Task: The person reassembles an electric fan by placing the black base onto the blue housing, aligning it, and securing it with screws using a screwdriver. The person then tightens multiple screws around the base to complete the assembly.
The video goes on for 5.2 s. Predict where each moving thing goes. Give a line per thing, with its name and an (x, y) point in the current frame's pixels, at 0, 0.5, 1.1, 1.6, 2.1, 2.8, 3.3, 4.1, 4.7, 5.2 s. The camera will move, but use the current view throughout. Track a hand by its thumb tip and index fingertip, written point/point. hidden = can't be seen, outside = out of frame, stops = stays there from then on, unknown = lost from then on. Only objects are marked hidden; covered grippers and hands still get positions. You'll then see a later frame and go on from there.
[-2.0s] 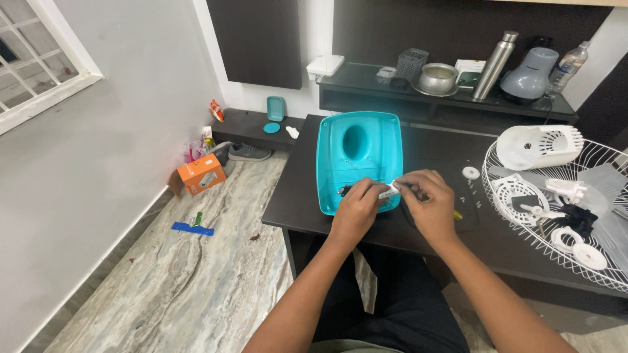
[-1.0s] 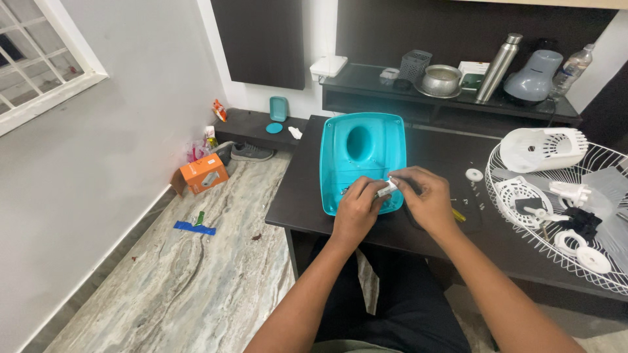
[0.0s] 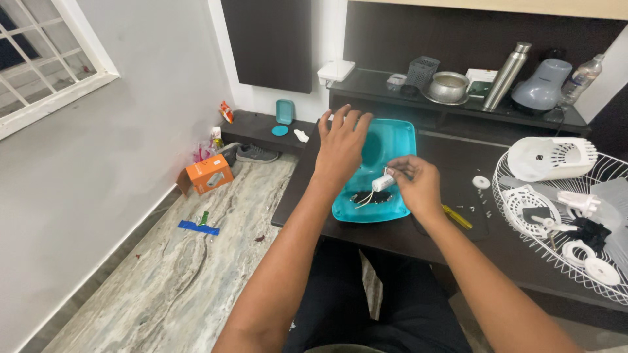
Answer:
white capacitor with wires: (383, 182) (385, 185) (370, 176) (372, 173) (374, 166) (372, 164) stops
yellow-handled screwdriver: (454, 215) (454, 215) (454, 215) (454, 215) (454, 215) (454, 215) (454, 215) (448, 210) (401, 180) (399, 180)
left hand: (350, 141)/(367, 116) (359, 134)/(371, 118) (389, 182)/(364, 151) (379, 193)/(354, 159) (374, 180)/(363, 159) (375, 174)/(365, 157) (370, 175)/(364, 158) (366, 175)/(360, 162) stops
right hand: (389, 170)/(390, 165) (390, 171)/(386, 166) (382, 172)/(381, 166) (382, 168)/(380, 163) (387, 165)/(385, 162) (384, 164)/(381, 162) (384, 165)/(382, 159) (450, 216)/(454, 210) (405, 182)/(402, 169) (401, 181)/(399, 168)

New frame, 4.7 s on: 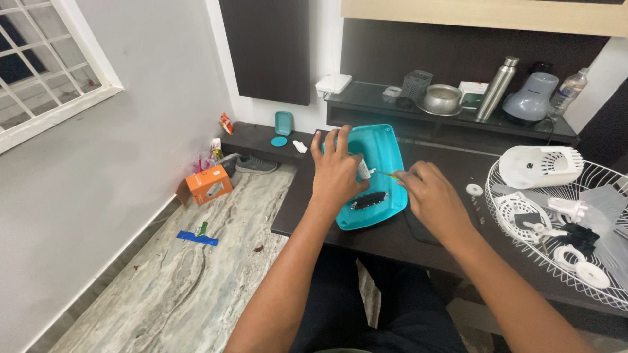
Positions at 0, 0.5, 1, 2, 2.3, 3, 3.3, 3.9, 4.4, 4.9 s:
right hand: (400, 187)/(396, 174) (396, 185)/(394, 173) (396, 186)/(393, 173) (391, 183)/(406, 181) (390, 184)/(408, 185) (390, 181)/(407, 180) (396, 180)/(403, 169) (388, 180)/(402, 179) stops

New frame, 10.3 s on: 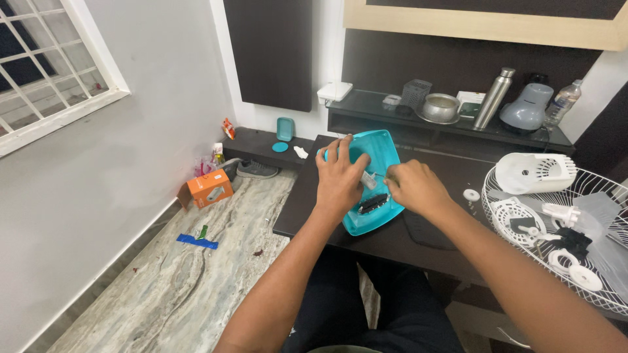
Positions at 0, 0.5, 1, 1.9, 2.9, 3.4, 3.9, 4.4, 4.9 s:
yellow-handled screwdriver: (385, 178) (384, 179) (384, 179) (382, 176) (398, 200) (397, 198) (399, 197) (411, 190) (405, 191)
left hand: (355, 179)/(365, 163) (356, 181)/(364, 163) (355, 180)/(366, 162) (354, 182)/(365, 163) (369, 189)/(359, 157) (363, 183)/(362, 150) (371, 186)/(356, 157) (363, 188)/(356, 157) (354, 187)/(361, 160)
right hand: (386, 182)/(389, 181) (386, 181)/(389, 178) (385, 181)/(388, 181) (386, 177)/(389, 183) (399, 202)/(399, 203) (399, 202)/(398, 204) (399, 201)/(398, 201) (405, 189)/(404, 180) (394, 193)/(392, 183)

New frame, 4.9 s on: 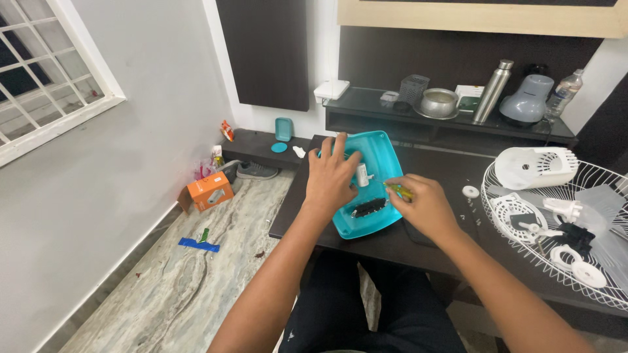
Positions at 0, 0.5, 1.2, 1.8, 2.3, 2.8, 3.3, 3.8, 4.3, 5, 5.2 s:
yellow-handled screwdriver: (400, 190) (397, 189) (382, 181) (394, 182) (415, 216) (416, 212) (415, 215) (413, 214) (413, 218) (411, 215) (409, 212)
left hand: (349, 187)/(355, 159) (358, 186)/(359, 163) (360, 189)/(359, 172) (360, 191)/(357, 172) (369, 178)/(342, 139) (352, 218)/(337, 185) (345, 207)/(330, 185) (343, 205)/(332, 187) (343, 205)/(332, 187) (343, 209)/(334, 185) (341, 212)/(334, 188)
right hand: (389, 192)/(387, 182) (387, 191)/(387, 184) (383, 183)/(389, 184) (391, 181)/(393, 183) (407, 213)/(411, 208) (408, 211)/(409, 204) (407, 215)/(407, 206) (404, 214)/(406, 206) (404, 215)/(405, 207) (401, 213)/(404, 209) (398, 211)/(403, 210)

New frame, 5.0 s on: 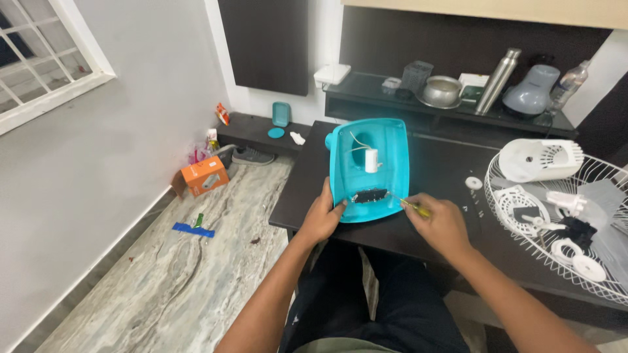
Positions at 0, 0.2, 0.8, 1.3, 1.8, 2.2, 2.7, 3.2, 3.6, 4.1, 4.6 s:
yellow-handled screwdriver: (415, 208) (413, 204) (400, 207) (375, 211) (375, 212) (365, 206) (376, 215) (493, 213) (506, 232) (507, 237) hidden
left hand: (345, 200)/(336, 175) (343, 202)/(335, 178) (342, 200)/(332, 179) (346, 201)/(334, 181) (347, 201)/(335, 183) (347, 199)/(334, 183) (347, 199)/(334, 182) (339, 199)/(318, 172) (412, 242)/(421, 236) (419, 237)/(427, 224) (417, 239)/(420, 232)
right hand: (404, 205)/(408, 202) (402, 204)/(407, 202) (391, 206)/(394, 198) (370, 215)/(369, 205) (369, 216)/(368, 207) (366, 215)/(369, 205) (367, 209)/(366, 204) (496, 220)/(501, 208) (511, 249)/(513, 240) (503, 260)/(507, 247) (497, 238)/(498, 229)

